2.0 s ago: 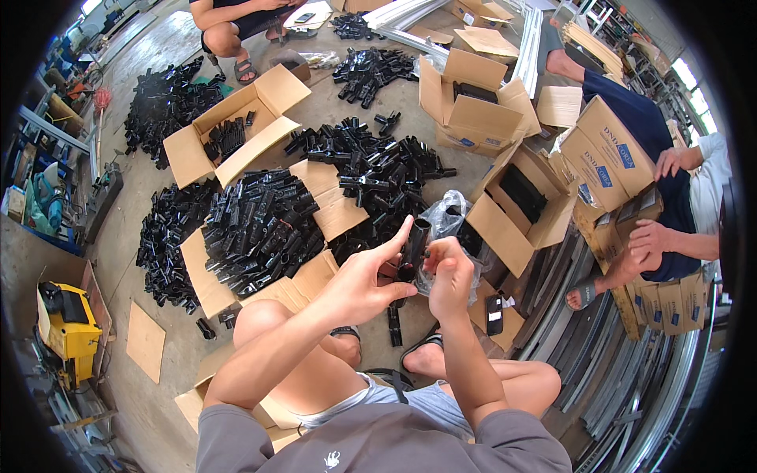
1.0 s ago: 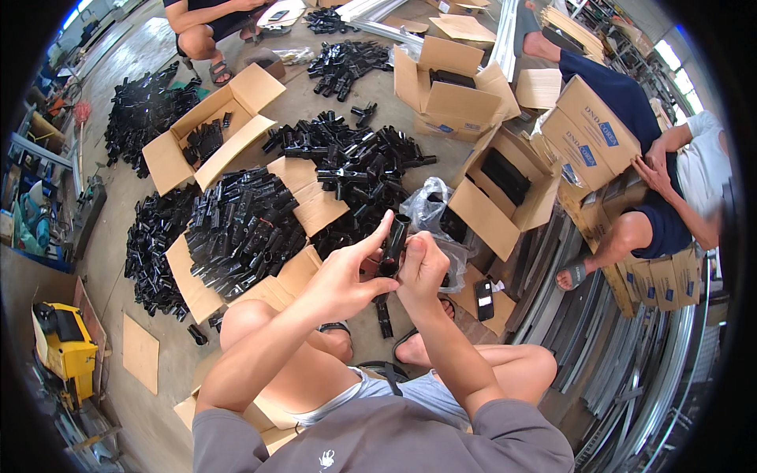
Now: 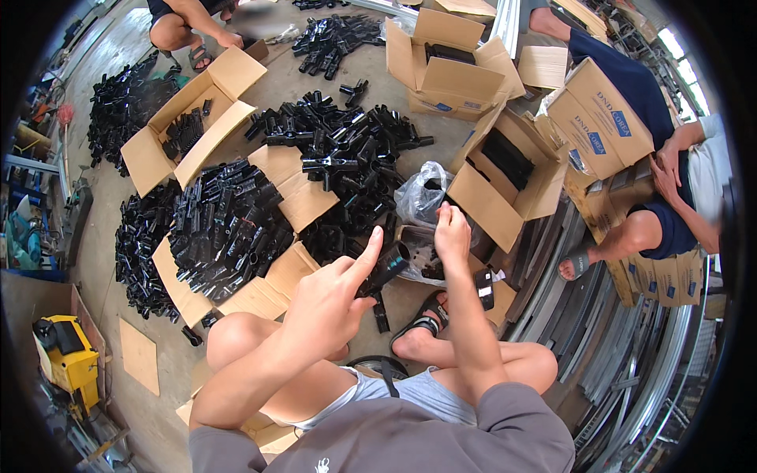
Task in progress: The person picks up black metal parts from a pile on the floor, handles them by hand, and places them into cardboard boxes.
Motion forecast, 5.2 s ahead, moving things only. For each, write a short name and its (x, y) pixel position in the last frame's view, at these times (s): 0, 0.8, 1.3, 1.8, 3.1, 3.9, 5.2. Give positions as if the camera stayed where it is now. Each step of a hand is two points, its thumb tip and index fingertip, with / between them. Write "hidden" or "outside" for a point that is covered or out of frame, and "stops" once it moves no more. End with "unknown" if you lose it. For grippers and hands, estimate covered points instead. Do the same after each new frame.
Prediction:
black metal pipe clamp assembly: (381, 271) (393, 268) (382, 265) (366, 282) (406, 258) (414, 265) (390, 239)
left hand: (364, 304)/(376, 232) (368, 293)/(385, 227) (358, 286)/(368, 211) (366, 291)/(370, 212) (380, 292)/(384, 242) (385, 294)/(389, 258) (370, 261)/(386, 245)
right hand: (445, 206)/(440, 217) (441, 209)/(447, 209) (419, 255)/(428, 251) (375, 287)/(372, 286) (408, 273)/(415, 227) (419, 279)/(423, 228) (422, 246)/(420, 231)

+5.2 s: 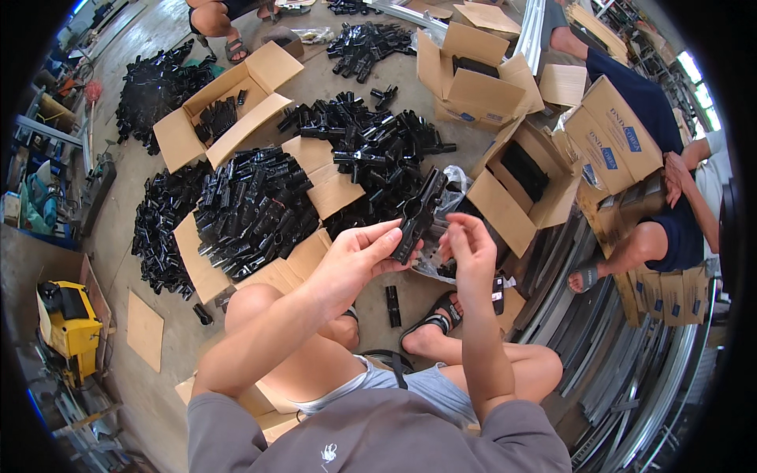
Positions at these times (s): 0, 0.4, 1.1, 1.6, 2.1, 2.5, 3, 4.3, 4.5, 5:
black metal pipe clamp assembly: (419, 215) (412, 215) (395, 179) (390, 172) (399, 189) (420, 201) (422, 202) (422, 202) (423, 201) (415, 204)
left hand: (400, 232)/(414, 222) (401, 233)/(399, 221) (378, 207)/(379, 194) (376, 201)/(377, 189) (384, 218)/(383, 203) (407, 235)/(402, 213) (408, 237)/(401, 213) (404, 238)/(399, 215) stops
right hand: (446, 227)/(445, 216) (417, 236)/(422, 232) (441, 257)/(442, 255) (433, 248)/(437, 246) (426, 245)/(436, 239) (424, 240)/(432, 228) (421, 238)/(429, 225) (424, 227)/(423, 233) (424, 222)/(423, 228) (418, 229)/(423, 229)

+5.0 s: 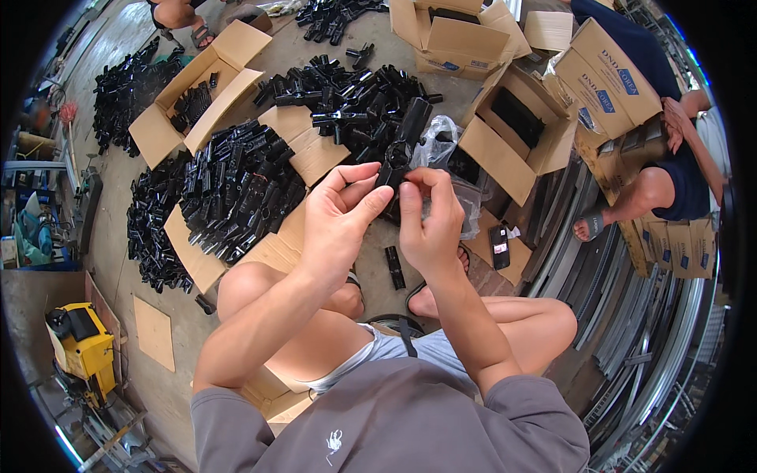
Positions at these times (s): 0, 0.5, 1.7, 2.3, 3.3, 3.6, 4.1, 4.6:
black metal clamp half: (395, 267) (395, 267) (395, 267) (391, 264) (456, 181) (433, 193) (438, 184) (425, 193)
left hand: (388, 191)/(380, 169) (389, 190)/(380, 168) (203, 222)/(189, 216) (169, 215)/(152, 202) (425, 184)/(425, 168) (413, 180)/(412, 168) (412, 183)/(415, 172) (419, 190)/(425, 174)
right hand: (407, 180)/(413, 180) (408, 178)/(408, 181) (397, 261)/(406, 266) (385, 277)/(396, 274) (434, 203)/(445, 192) (427, 201)/(438, 184) (442, 224)/(446, 204) (434, 224)/(447, 180)

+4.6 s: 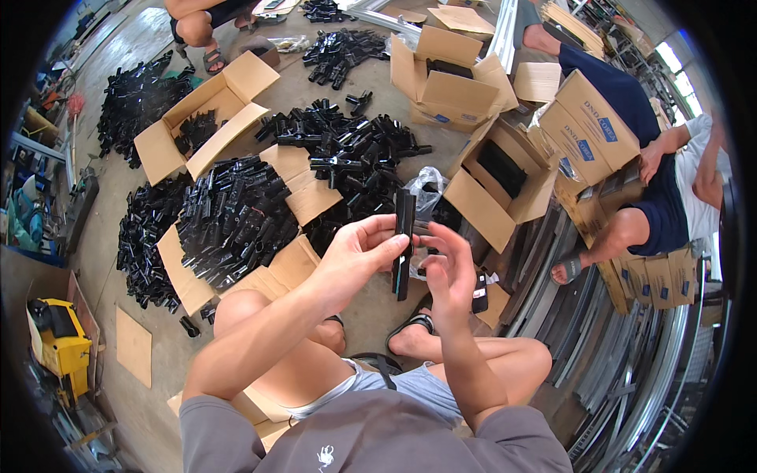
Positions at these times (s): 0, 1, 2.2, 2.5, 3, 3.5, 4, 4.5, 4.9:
black metal clamp half: (409, 241) (420, 261) (425, 269) (422, 269) (383, 270) (391, 278) (385, 261) (391, 254) (385, 258)
black metal clamp half: (402, 242) (415, 258) (419, 266) (417, 265) (383, 265) (390, 273) (384, 256) (389, 251) (384, 255)
left hand: (404, 239)/(411, 225) (413, 275)/(407, 256) (412, 309)/(407, 288) (408, 308)/(405, 289) (361, 288)/(357, 275) (362, 296)/(362, 282) (353, 282)/(354, 268) (357, 273)/(361, 263) (358, 279)/(362, 266)
right hand: (416, 268)/(429, 230) (420, 267)/(417, 254) (435, 260)/(429, 252) (429, 259)/(424, 251) (454, 230)/(456, 228) (448, 213)/(448, 216) (445, 217)/(448, 221) (411, 254)/(411, 245) (399, 263)/(395, 255)

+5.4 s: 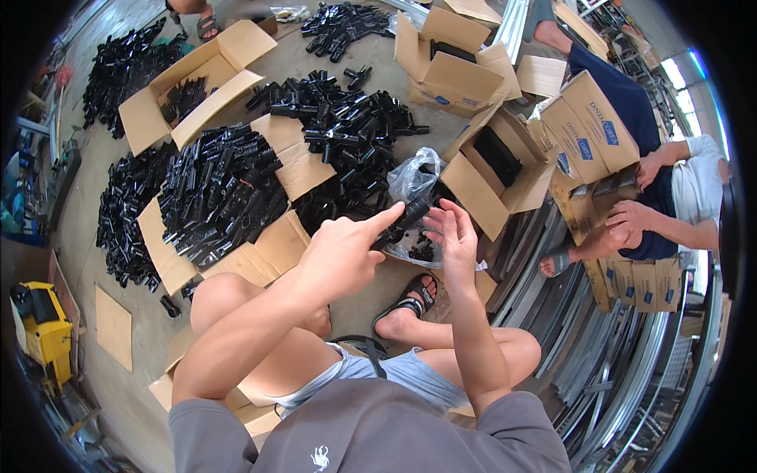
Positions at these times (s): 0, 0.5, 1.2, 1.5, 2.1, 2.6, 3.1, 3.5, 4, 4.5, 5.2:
black metal clamp half: (403, 222) (406, 206) (407, 185) (417, 198) (417, 201) (417, 203) (416, 205) (418, 208) (422, 211) (424, 216) (404, 209)
black metal clamp half: (400, 219) (397, 204) (398, 183) (408, 196) (408, 198) (409, 200) (408, 202) (410, 206) (415, 208) (416, 213) (400, 205)
small black nut: hidden hidden (414, 213) (443, 183) (446, 181) (437, 184) (435, 188) (439, 190) hidden hidden hidden
left hand: (373, 256)/(397, 202) (404, 250)/(397, 175) (406, 225)/(385, 156) (417, 240)/(399, 161) unknown
right hand: (448, 211)/(440, 202) (414, 251)/(414, 246) (422, 213)/(420, 209) (440, 192)/(445, 172) (438, 192)/(447, 186) (438, 192)/(444, 183) (437, 196)/(443, 185) (440, 195)/(450, 187) (443, 198)/(441, 201) (442, 198)/(440, 224) (455, 208)/(441, 228)

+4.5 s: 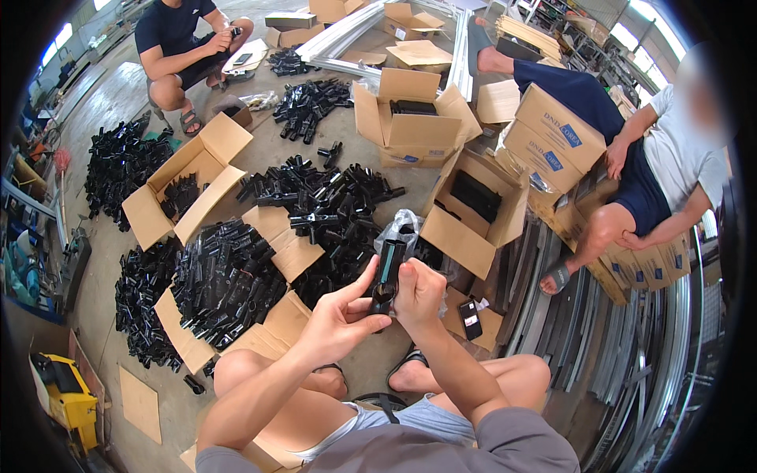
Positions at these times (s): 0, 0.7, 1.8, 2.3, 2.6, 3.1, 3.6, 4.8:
black metal clamp half: (389, 279) (374, 275) (389, 282) (369, 276) (369, 277) (360, 294) (374, 267) (383, 272)
black metal clamp half: (382, 278) (371, 273) (386, 278) (366, 273) (366, 275) (358, 292) (371, 264) (381, 268)
left hand: (385, 322)/(374, 255) (360, 312)/(365, 250) (366, 312)/(376, 250) (357, 297)/(361, 233) (350, 304)/(349, 238) (351, 309)/(347, 243) (354, 299)/(345, 245) (370, 290)/(362, 267)
right hand: (399, 262)/(408, 282) (436, 259)/(428, 280) (420, 247)/(428, 239) (432, 254)/(436, 250) (393, 276)/(394, 265) (360, 297)/(360, 295) (402, 264)/(408, 246) (395, 280)/(386, 265)

